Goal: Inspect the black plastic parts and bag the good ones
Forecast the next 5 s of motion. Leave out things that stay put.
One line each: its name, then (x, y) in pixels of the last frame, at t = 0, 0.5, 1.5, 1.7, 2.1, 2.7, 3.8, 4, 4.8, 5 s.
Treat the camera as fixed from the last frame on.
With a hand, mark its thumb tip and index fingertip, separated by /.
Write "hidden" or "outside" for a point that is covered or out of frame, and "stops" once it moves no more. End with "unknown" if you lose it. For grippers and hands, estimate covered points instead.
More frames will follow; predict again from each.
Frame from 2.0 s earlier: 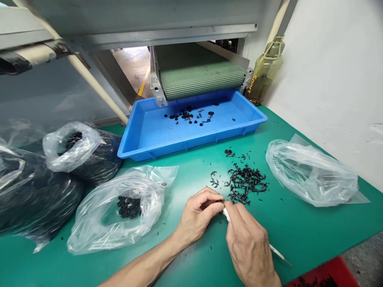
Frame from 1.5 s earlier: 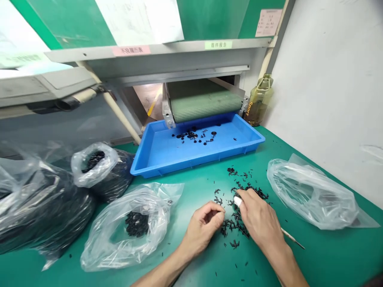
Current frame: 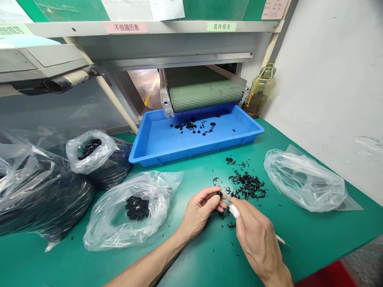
white-handled trimming knife: (278, 238) (273, 241) (224, 199) (245, 211) (303, 243) (235, 203) (285, 223) (284, 227) (279, 245) (278, 246)
left hand: (221, 196)/(222, 191) (219, 196)/(219, 191) (221, 198)/(224, 198) (222, 201)/(225, 201) (223, 199)/(223, 199) (224, 202)/(223, 202) (214, 189)/(215, 194) (219, 195)/(221, 195) stops
right hand: (241, 212)/(228, 197) (233, 208)/(224, 199) (232, 204)/(231, 220) (238, 199)/(235, 212) (256, 194)/(246, 190) (238, 204)/(230, 204) (248, 187)/(243, 189) (235, 201)/(226, 203) (239, 213)/(227, 206) (238, 213)/(226, 206)

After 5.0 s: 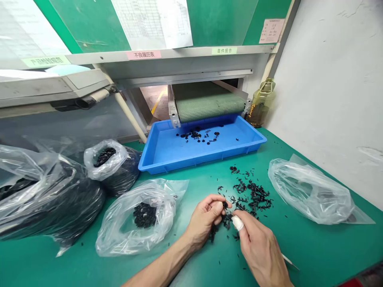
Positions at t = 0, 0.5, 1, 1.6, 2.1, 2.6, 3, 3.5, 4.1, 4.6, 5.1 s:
white-handled trimming knife: (284, 257) (285, 259) (284, 258) (281, 256) (296, 257) (291, 214) (287, 224) (280, 240) (284, 229) (287, 222) (284, 235)
handful of small round black plastic parts: (224, 205) (227, 208) (226, 207) (227, 210) (215, 211) (221, 208) (226, 205) (225, 205) (214, 205) (214, 210) (225, 204)
left hand: (223, 203)/(225, 202) (226, 208)/(228, 205) (227, 210)/(226, 202) (230, 213)/(225, 209) (229, 208)/(229, 208) (220, 196)/(224, 197) (226, 205)/(229, 203) (226, 205)/(229, 203) (224, 201)/(226, 199) (220, 196)/(223, 201) (224, 202)/(227, 202)
right hand: (243, 222)/(231, 215) (244, 222)/(232, 213) (246, 225)/(233, 213) (239, 221)/(230, 210) (253, 210)/(247, 214) (255, 188)/(246, 187) (244, 216)/(225, 201) (241, 218)/(231, 208) (250, 203)/(243, 203) (250, 193)/(244, 194) (242, 216)/(228, 206)

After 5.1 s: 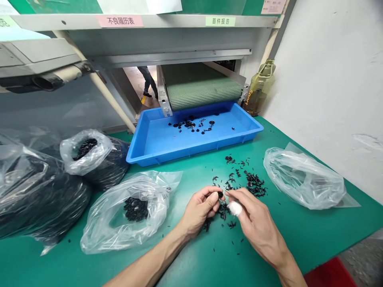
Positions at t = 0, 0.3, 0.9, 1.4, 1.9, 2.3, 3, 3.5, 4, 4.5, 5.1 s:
white-handled trimming knife: (278, 223) (276, 233) (269, 237) (222, 197) (310, 237) (306, 229) (289, 243) (276, 236) (304, 236) (274, 205) (250, 180)
handful of small round black plastic parts: (220, 195) (220, 195) (220, 196) (216, 197) (211, 196) (214, 197) (216, 203) (215, 204) (213, 198) (209, 195) (213, 199)
left hand: (218, 193)/(222, 192) (219, 194)/(223, 192) (222, 196)/(223, 193) (222, 199)/(220, 196) (214, 186)/(214, 185) (216, 188)/(219, 189) (227, 203)/(226, 198) (227, 205)/(230, 202) (220, 194)/(221, 195) (210, 188)/(211, 192) (215, 187)/(217, 192)
right hand: (237, 206)/(223, 197) (238, 209)/(226, 197) (232, 212)/(225, 197) (231, 209)/(221, 207) (268, 193)/(258, 187) (265, 191)/(254, 185) (247, 212)/(234, 198) (238, 212)/(227, 211) (264, 189)/(255, 183) (263, 184)/(256, 182) (259, 187)/(253, 188)

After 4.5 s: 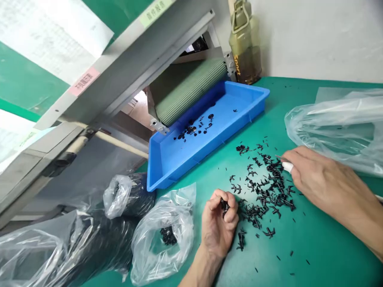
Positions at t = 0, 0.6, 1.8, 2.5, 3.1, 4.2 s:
white-handled trimming knife: (325, 195) (275, 167) (359, 271) (347, 259) (360, 272) (343, 257)
handful of small round black plastic parts: (224, 206) (230, 210) (243, 210) (245, 212) (241, 207) (237, 213)
left hand: (223, 197)/(226, 202) (228, 195)/(234, 199) (242, 211)/(244, 208) (247, 215)/(251, 207) (241, 211)/(243, 201) (248, 213)/(252, 200)
right hand: (297, 168)/(287, 166) (292, 174)/(285, 176) (275, 216)/(251, 201) (269, 226)/(249, 216) (273, 228)/(252, 210) (268, 230)/(249, 214)

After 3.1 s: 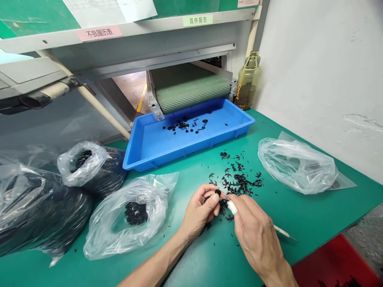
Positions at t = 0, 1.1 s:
white-handled trimming knife: (276, 229) (272, 220)

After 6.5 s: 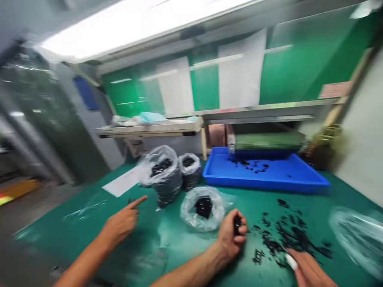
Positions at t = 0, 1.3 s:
handful of small round black plastic parts: (237, 225) (253, 232)
left hand: (245, 213)/(244, 219) (260, 216)/(260, 221)

